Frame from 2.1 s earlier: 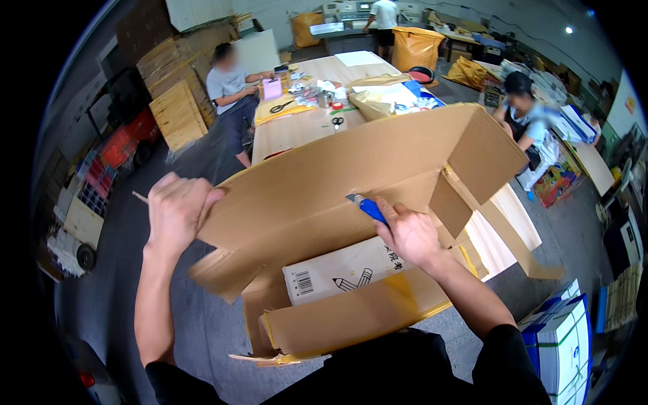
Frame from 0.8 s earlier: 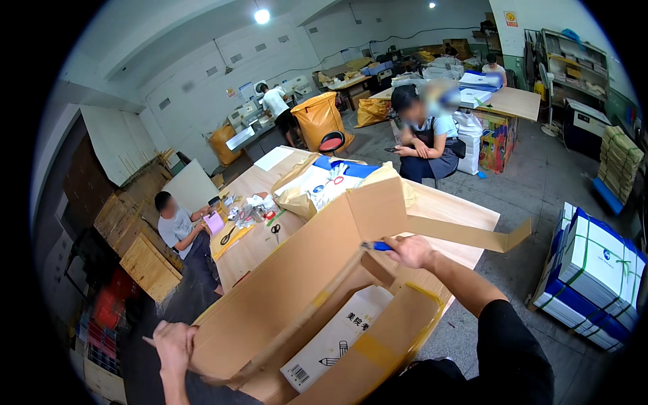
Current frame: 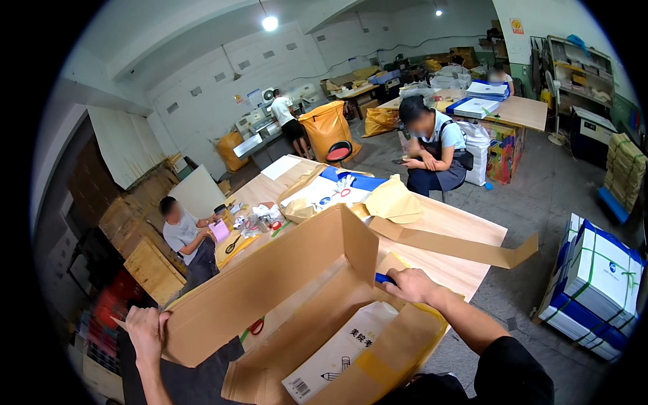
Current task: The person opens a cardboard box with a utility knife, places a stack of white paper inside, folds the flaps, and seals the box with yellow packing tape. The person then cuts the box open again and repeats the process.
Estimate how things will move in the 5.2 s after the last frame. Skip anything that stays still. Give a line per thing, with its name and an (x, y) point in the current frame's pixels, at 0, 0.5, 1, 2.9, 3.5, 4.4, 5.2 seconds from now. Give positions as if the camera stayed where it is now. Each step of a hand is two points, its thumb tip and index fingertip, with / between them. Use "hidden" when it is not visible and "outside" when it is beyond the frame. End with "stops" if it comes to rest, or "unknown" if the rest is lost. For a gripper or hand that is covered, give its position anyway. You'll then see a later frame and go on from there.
cardboard box with yellow tape: (319, 319) (309, 310) (311, 309) (333, 348) (323, 363) (328, 392) (335, 392)
blue utility knife: (385, 278) (349, 266) (350, 262) (452, 246) (450, 248) stops
left hand: (167, 313)/(155, 323) (165, 319)/(155, 333) (158, 319)/(149, 332) (347, 392)/(330, 385) (354, 389)/(341, 389) (349, 373)/(345, 371) (373, 378)/(349, 376)
right hand: (388, 283)/(395, 279) (356, 273)/(366, 270) (357, 270)/(366, 266) (454, 254)/(458, 242) (320, 270)/(317, 261) (351, 343)/(351, 335) (371, 347)/(371, 344)

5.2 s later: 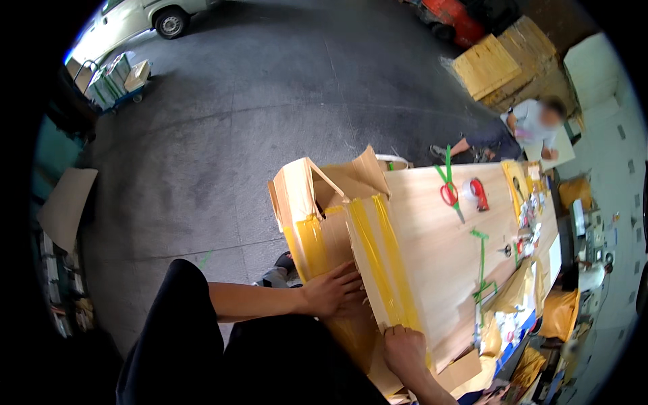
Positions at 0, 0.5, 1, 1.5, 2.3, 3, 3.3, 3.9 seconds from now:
cardboard box with yellow tape: (354, 268) (360, 272) (373, 303) (384, 308) (383, 314) (383, 322) (389, 326) (378, 318)
left hand: (352, 315)/(364, 290) (339, 313)/(344, 287) (324, 294)/(338, 282) (419, 284)/(410, 268) (412, 278)/(398, 267) stops
right hand: (389, 339)/(392, 339) (360, 333)/(365, 330) (343, 325)/(359, 315) (342, 320)/(355, 314) (396, 358)/(396, 355) (385, 383)/(386, 374) (390, 400)/(374, 386) (360, 396)/outside

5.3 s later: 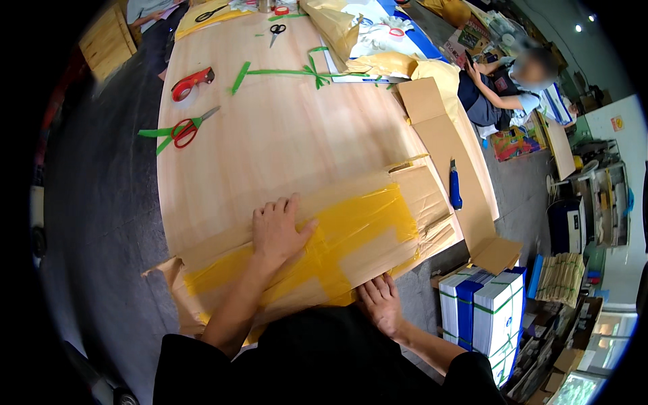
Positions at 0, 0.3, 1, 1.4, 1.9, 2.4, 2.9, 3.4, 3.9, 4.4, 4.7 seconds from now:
cardboard box with yellow tape: (309, 248) (304, 250) (296, 251) (290, 261) (287, 255) (289, 260) (286, 280) (284, 266) (301, 253) (314, 248) (322, 246)
red tape dispenser: (191, 85) (191, 85) (191, 85) (191, 85) (191, 85) (191, 85) (211, 68) (335, 163) (356, 216) (371, 289) (372, 326)
left hand: (315, 222)/(297, 195) (334, 230)/(314, 194) (334, 239)/(304, 199) (339, 289)/(319, 251) (339, 315)/(335, 271) (355, 300)/(356, 272) (361, 295)/(362, 272) (346, 297)/(350, 273) (327, 301)/(334, 269) unknown
right hand: (357, 302)/(359, 283) (363, 298)/(363, 283) (308, 198)/(320, 193) (330, 254)/(333, 222) (333, 253)/(332, 226) (284, 152)/(285, 147) (190, 84)/(199, 72) (371, 139)/(358, 138) (370, 223)/(369, 190) (379, 309)/(383, 277) (375, 345)/(384, 317)

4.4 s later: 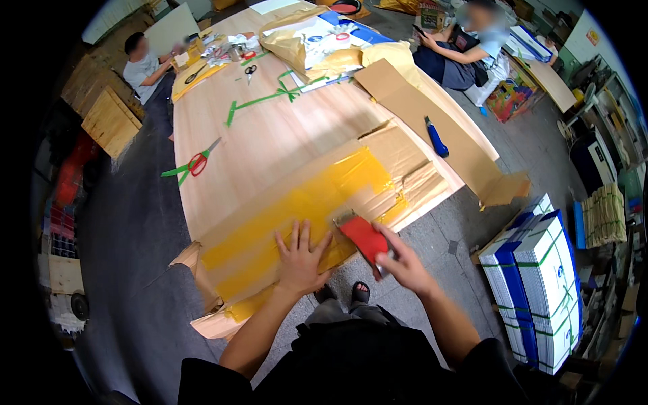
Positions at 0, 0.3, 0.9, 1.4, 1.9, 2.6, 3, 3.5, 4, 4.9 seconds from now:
cardboard box with yellow tape: (310, 221) (317, 216) (311, 218) (289, 224) (282, 238) (284, 241) (289, 237) (303, 220) (283, 234) (270, 247)
red tape dispenser: (364, 241) (386, 287) (370, 280) (366, 204) (333, 224) (284, 216) (337, 296) (354, 303) (342, 321) (261, 277)
right hand: (374, 256)/(374, 226) (391, 305)/(394, 273) (372, 292)/(376, 261) (376, 214)/(374, 203) (343, 219)/(343, 205) (290, 207)/(298, 188) (347, 307)/(350, 279) (322, 315)/(335, 297) (349, 316)/(352, 296) (270, 284)/(275, 258)

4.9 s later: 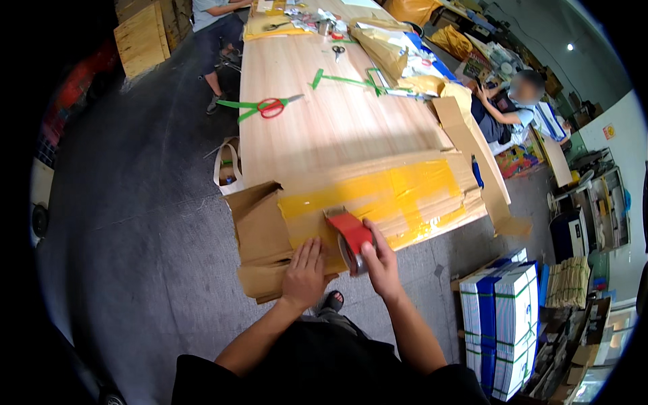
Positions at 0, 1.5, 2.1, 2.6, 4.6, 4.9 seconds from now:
cardboard box with yellow tape: (359, 213) (370, 203) (415, 186) (415, 186) (408, 199) (399, 199)
red tape dispenser: (351, 238) (420, 312) (440, 241) (435, 226) (444, 285) (427, 265)
left hand: (335, 277)/(323, 247) (323, 173)/(309, 170) (407, 195)/(397, 222) (399, 192)/(395, 207) (404, 240)/(408, 200) (397, 241)/(418, 233)
right hand: (363, 246)/(367, 224) (415, 311)/(421, 305) (443, 272)/(438, 253) (431, 252)/(431, 234) (437, 296)/(438, 281) (422, 265)/(417, 260)

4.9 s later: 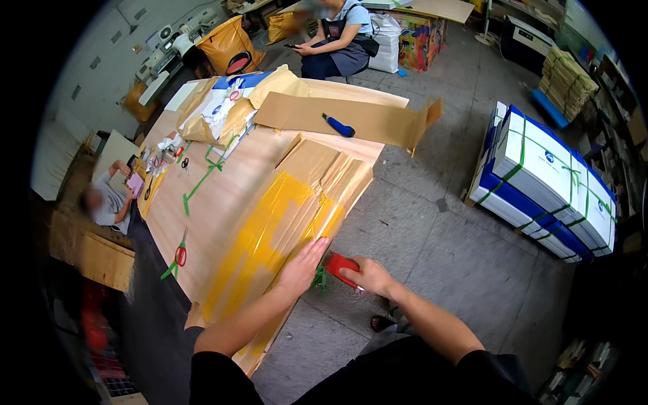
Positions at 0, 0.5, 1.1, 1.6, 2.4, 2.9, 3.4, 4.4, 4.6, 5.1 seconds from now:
cardboard box with yellow tape: (273, 243) (273, 237) (275, 245) (273, 242) (275, 262) (276, 263) (273, 273) (274, 288) (270, 293) (274, 289)
blue utility knife: (339, 127) (339, 127) (339, 127) (339, 127) (352, 135) (403, 145) (467, 265) (441, 232) (386, 256) (332, 310)
red tape dispenser: (344, 270) (451, 287) (432, 229) (353, 116) (271, 138) stops
left hand: (314, 267)/(324, 244) (339, 282)/(333, 260) (268, 207)/(245, 202) (278, 207)/(257, 207) (306, 189)/(291, 197) (322, 193)/(306, 196) (343, 253)/(332, 257) (336, 295)/(305, 295) (353, 306)/(322, 312) (348, 370)/(354, 377)
right hand: (342, 274)/(346, 266) (444, 283)/(448, 286) (436, 232)/(439, 236) (367, 137)/(371, 119) (330, 135)/(332, 117) (393, 136)/(390, 142) (465, 256)/(464, 261) (438, 233)/(434, 234) (393, 268)/(379, 264) (344, 310)/(336, 303)

